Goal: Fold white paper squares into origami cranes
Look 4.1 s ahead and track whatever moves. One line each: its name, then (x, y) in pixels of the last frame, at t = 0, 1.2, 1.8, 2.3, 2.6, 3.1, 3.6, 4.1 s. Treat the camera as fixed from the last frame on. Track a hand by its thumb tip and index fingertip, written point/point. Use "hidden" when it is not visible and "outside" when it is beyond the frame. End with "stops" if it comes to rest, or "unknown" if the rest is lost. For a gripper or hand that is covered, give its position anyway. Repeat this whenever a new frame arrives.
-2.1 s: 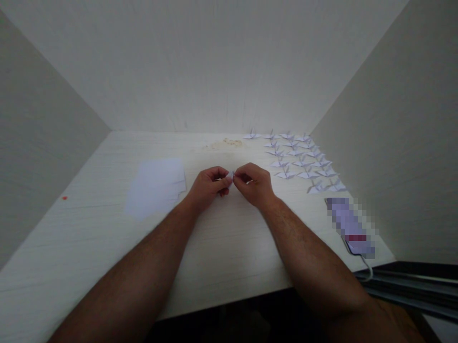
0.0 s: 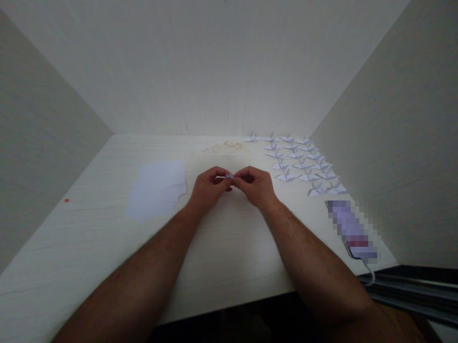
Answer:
left hand: (237, 179)/(230, 178) (238, 181)/(233, 182) (229, 176)/(230, 175) (229, 178)/(227, 175) (227, 179)/(225, 179) (227, 178)/(224, 178) (228, 178)/(224, 179) (233, 176)/(229, 170)

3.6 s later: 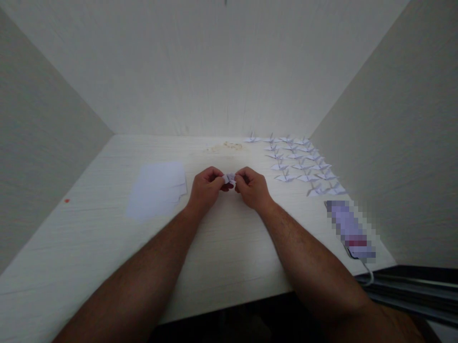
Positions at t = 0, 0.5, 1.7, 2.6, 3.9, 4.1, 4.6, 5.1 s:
left hand: (227, 179)/(224, 180) (232, 177)/(228, 171) (229, 184)/(225, 183) (227, 178)/(226, 172) (231, 180)/(223, 162) (230, 178)/(224, 170) (233, 180)/(229, 175) (229, 177)/(223, 180)
right hand: (235, 177)/(235, 182) (231, 179)/(231, 181) (236, 184)/(237, 188) (233, 177)/(238, 178) (233, 178)/(238, 171) (228, 178)/(236, 179) (231, 177)/(234, 180) (231, 179)/(234, 184)

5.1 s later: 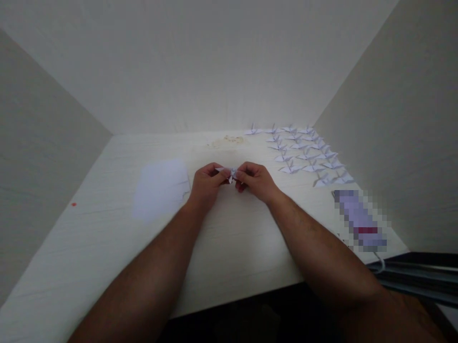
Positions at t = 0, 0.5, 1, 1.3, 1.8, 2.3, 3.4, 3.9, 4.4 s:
white origami crane: (232, 174) (229, 175) (229, 175) (234, 172) (235, 179) (235, 172) (233, 162) (248, 168) (254, 152)
left hand: (232, 171)/(226, 174) (226, 170)/(221, 175) (225, 170)/(221, 174) (229, 170)/(224, 174) (228, 179)/(224, 185) (226, 172)/(227, 175) (230, 168)/(223, 172) (227, 167)/(234, 169) (232, 169)/(233, 171)
right hand: (233, 173)/(238, 178) (234, 176)/(237, 179) (235, 176)/(237, 180) (241, 169)/(244, 175) (248, 176)/(251, 182) (250, 166)/(251, 176) (239, 166)/(244, 165) (258, 168)/(258, 174) (265, 151)/(263, 154)

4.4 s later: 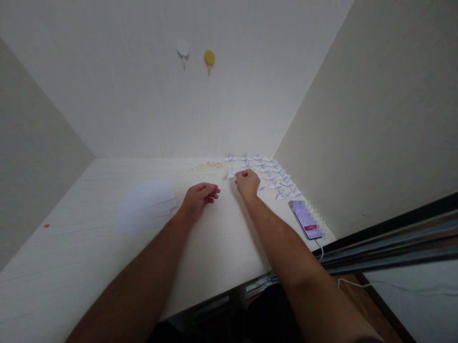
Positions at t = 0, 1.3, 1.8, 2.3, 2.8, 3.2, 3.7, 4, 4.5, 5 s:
white paper square: (160, 192) (160, 192) (160, 192) (160, 192) (160, 192) (155, 197) (187, 179) (215, 193) (214, 188) (216, 186)
left hand: (216, 186)/(217, 189) (218, 190)/(217, 192) (220, 203)/(219, 205) unknown
right hand: (240, 175)/(239, 177) (235, 168)/(238, 166) (190, 178)/(189, 178) (172, 185)/(169, 183) (219, 189)/(220, 192) (221, 188)/(220, 190) (220, 182)/(218, 183) (220, 188)/(221, 192) (222, 186)/(226, 192) (224, 185)/(228, 189)

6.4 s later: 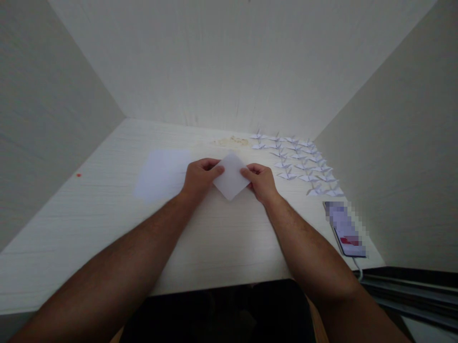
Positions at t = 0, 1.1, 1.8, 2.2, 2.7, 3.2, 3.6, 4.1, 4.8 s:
white paper square: (231, 175) (238, 175) (238, 178) (237, 182) (238, 182) (237, 182) (237, 182) (235, 185) (233, 181)
left hand: (225, 166)/(222, 162) (231, 169)/(228, 171) (230, 171)/(227, 175) (230, 173)/(226, 175) (230, 174)/(227, 176) (230, 174)/(227, 175) (230, 175)/(226, 176) (230, 176)/(227, 178) (225, 171)/(222, 174)
right hand: (242, 169)/(243, 173) (232, 175)/(236, 172) (228, 180)/(233, 175) (233, 174)/(234, 174) (233, 173)/(235, 175) (233, 174)/(235, 176) (234, 173)/(236, 176) (240, 167)/(241, 178) (234, 169)/(237, 181)

